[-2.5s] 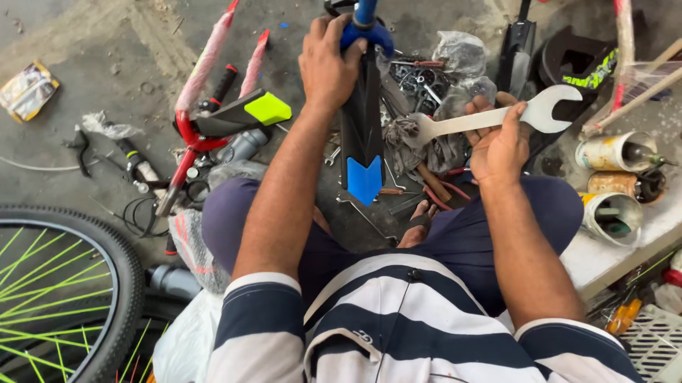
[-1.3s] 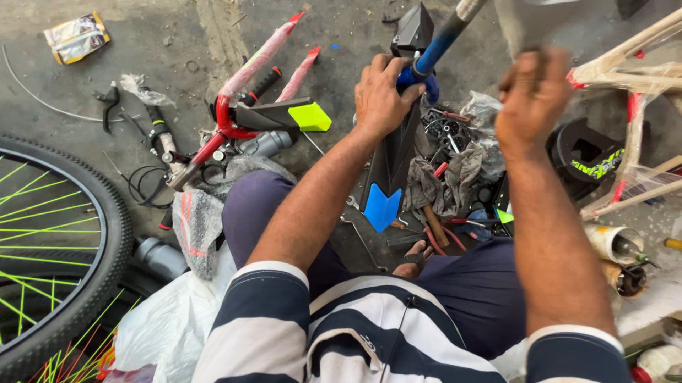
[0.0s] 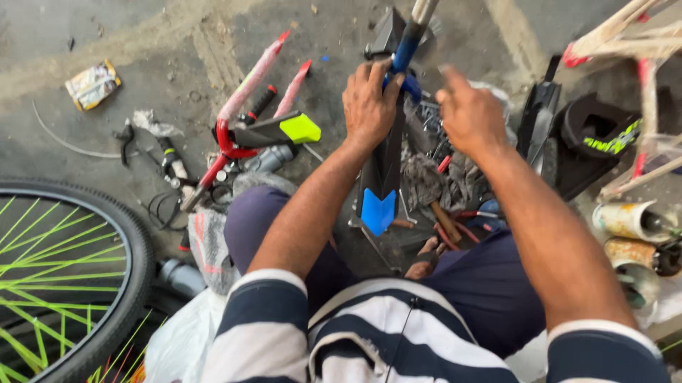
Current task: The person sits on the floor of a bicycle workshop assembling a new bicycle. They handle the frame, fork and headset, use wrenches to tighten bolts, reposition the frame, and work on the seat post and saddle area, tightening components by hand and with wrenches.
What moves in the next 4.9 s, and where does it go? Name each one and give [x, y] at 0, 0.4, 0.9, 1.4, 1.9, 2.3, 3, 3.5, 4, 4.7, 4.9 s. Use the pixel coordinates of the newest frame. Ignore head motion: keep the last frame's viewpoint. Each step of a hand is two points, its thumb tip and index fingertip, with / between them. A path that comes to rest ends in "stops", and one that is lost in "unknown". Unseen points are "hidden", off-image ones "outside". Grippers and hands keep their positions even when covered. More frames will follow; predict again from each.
blue bicycle fork with black mudguard: [396, 81] [398, 75] [398, 75] [398, 74] [399, 77] [397, 79] [420, 51] [403, 57] [360, 78] [363, 83] [367, 83]
large silver open-ended wrench: [439, 69] [448, 69] [479, 76] [469, 68] [489, 59] [447, 96] [529, 139] [533, 152] [452, 158] [464, 88] [431, 85]
left hand: [402, 80]/[392, 61] [402, 73]/[392, 54] [399, 71]/[391, 53] [407, 89]/[392, 46] [405, 94]/[391, 52] [407, 95]/[391, 51] [431, 31]/outside [401, 44]/[422, 15] [362, 83]/[356, 58] [366, 87]/[345, 71] [371, 95]/[350, 74]
right hand: [449, 79]/[454, 55] [448, 93]/[458, 58] [461, 76]/[486, 40] [470, 73]/[477, 46] [471, 75]/[468, 71] [444, 103]/[448, 77] [521, 138]/[529, 134] [530, 151]/[535, 143] [446, 169]/[463, 129] [440, 109]/[471, 64] [420, 115]/[439, 71]

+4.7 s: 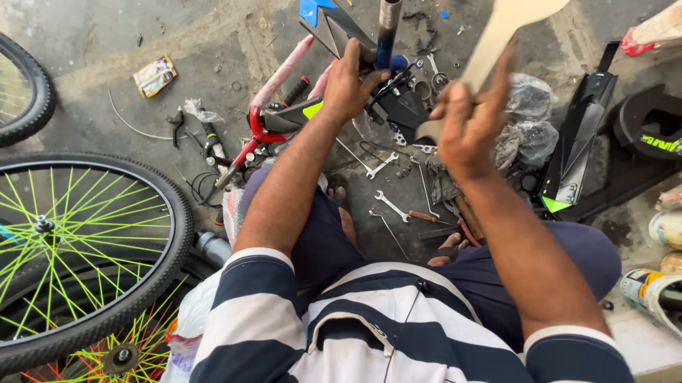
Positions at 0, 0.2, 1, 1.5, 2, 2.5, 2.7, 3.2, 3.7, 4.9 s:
blue bicycle fork with black mudguard: [384, 69] [388, 70] [397, 72] [406, 77] [414, 70] [416, 77] [418, 75] [419, 71] [411, 70] [415, 83]
large silver open-ended wrench: [477, 69] [445, 68] [448, 100] [461, 106] [447, 96] [516, 95] [460, 95] [455, 93] [453, 77] [417, 198]
left hand: [387, 74]/[366, 58] [392, 82]/[372, 61] [400, 87]/[391, 60] [413, 89]/[408, 45] [418, 88]/[398, 20] [422, 92]/[405, 22] [421, 93]/[405, 25] [417, 91]/[405, 22] [407, 89]/[398, 33] [423, 75]/[407, 42]
right hand: [452, 92]/[484, 43] [434, 100]/[452, 52] [436, 120]/[464, 78] [446, 127]/[475, 89] [459, 123]/[466, 91] [497, 105]/[532, 72] [469, 115]/[478, 75] [468, 113]/[475, 73] [465, 94]/[463, 61] [412, 207]/[417, 190]

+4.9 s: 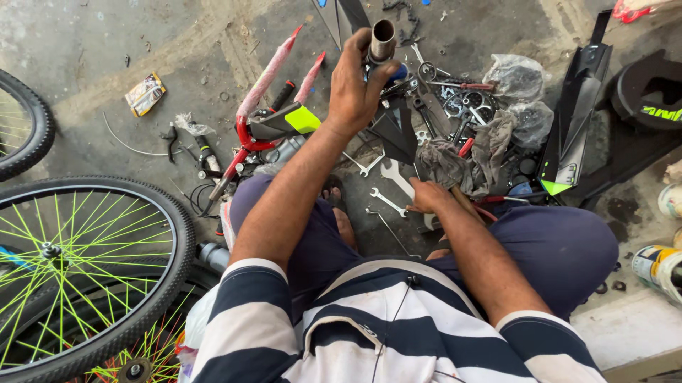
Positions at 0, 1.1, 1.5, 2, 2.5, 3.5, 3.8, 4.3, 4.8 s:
blue bicycle fork with black mudguard: [386, 77] [326, 87] [333, 94] [345, 103] [352, 97] [353, 68] [354, 60] [374, 52] [378, 48]
large silver open-ended wrench: [410, 191] [404, 191] [404, 191] [404, 191] [404, 191] [404, 191] [402, 185] [403, 191] [465, 69]
left hand: [393, 67]/[371, 35] [132, 64]/[167, 25] [130, 74]/[168, 46] [138, 39]/[178, 8] outside unknown
right hand: [407, 202]/[411, 183] [441, 146]/[453, 133] [434, 147]/[442, 140] [417, 150]/[436, 138] [424, 164]/[423, 150] [418, 184]/[424, 170] [404, 206]/[404, 187] [398, 204]/[397, 204] [440, 113]/[479, 73]

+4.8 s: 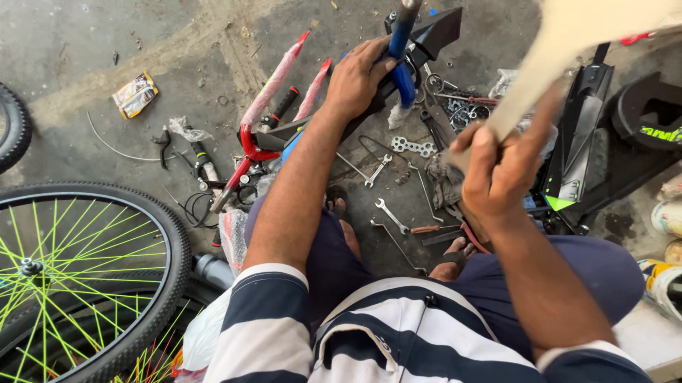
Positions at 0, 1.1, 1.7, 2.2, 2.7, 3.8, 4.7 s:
blue bicycle fork with black mudguard: [396, 66] [398, 63] [404, 62] [397, 73] [391, 87] [414, 84] [425, 93]
large silver open-ended wrench: [517, 106] [464, 93] [445, 124] [417, 206] [418, 219] stops
left hand: [391, 64]/[390, 39] [389, 73]/[389, 33] [398, 73]/[391, 34] [406, 73]/[387, 40] [400, 35]/[386, 8] outside [197, 22]/[196, 31]
right hand: [468, 139]/[510, 103] [438, 125]/[479, 82] [434, 164]/[454, 127] [412, 217]/[415, 187] [416, 171]/[429, 146] [463, 167]/[498, 164] [471, 170]/[499, 165]

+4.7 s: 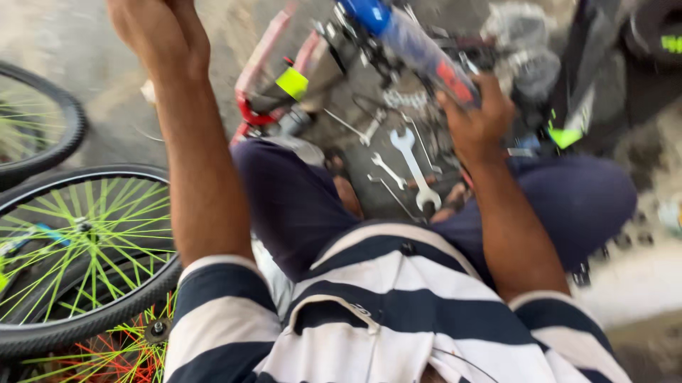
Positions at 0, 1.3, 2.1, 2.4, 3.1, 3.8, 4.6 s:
blue bicycle fork with black mudguard: [368, 15] [354, 71] [362, 75] [380, 94] [401, 114] [366, 107] [464, 97]
grey cleaning rag: [488, 89] [488, 89] [537, 68] [390, 41] [398, 64] [458, 162] [428, 155]
left hand: outside [336, 92]/[335, 104] [358, 96]/[342, 101] [383, 106]/[358, 104] [372, 132]/[366, 125] [370, 132]/[343, 122] [345, 65]/[336, 54]
right hand: [438, 95]/[463, 85] [429, 137]/[434, 125] [575, 68]/[583, 58] [407, 75]/[389, 43] [417, 102]/[413, 83] [489, 102]/[500, 85] [502, 123]/[524, 113]

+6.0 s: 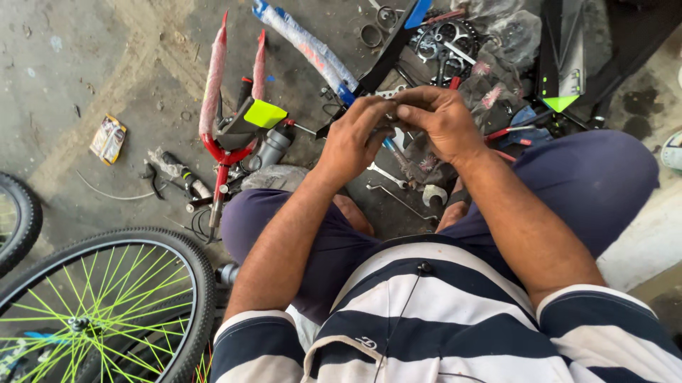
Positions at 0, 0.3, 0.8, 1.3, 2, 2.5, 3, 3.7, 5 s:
dark headset bearing ring: [391, 110] [425, 121] [535, 188] [539, 173] stops
small dark headset parts: [378, 122] [370, 125] [343, 157] [356, 144] [370, 151] [375, 161] [369, 159] [365, 162] [360, 159]
left hand: [386, 133]/[390, 104] [385, 126]/[385, 110] [354, 164]/[355, 147] [363, 154]/[364, 139] [378, 162]/[382, 143] [382, 174]/[385, 157] [379, 172]/[380, 155] [373, 175]/[378, 156] [369, 174]/[370, 151]
right hand: [401, 109]/[395, 97] [435, 122]/[435, 105] [534, 179]/[538, 178] [514, 195]/[518, 191] [442, 241]/[444, 230] [523, 266]/[541, 248] [570, 337]/[594, 319] [574, 335]/[623, 326] [600, 296]/[606, 284]

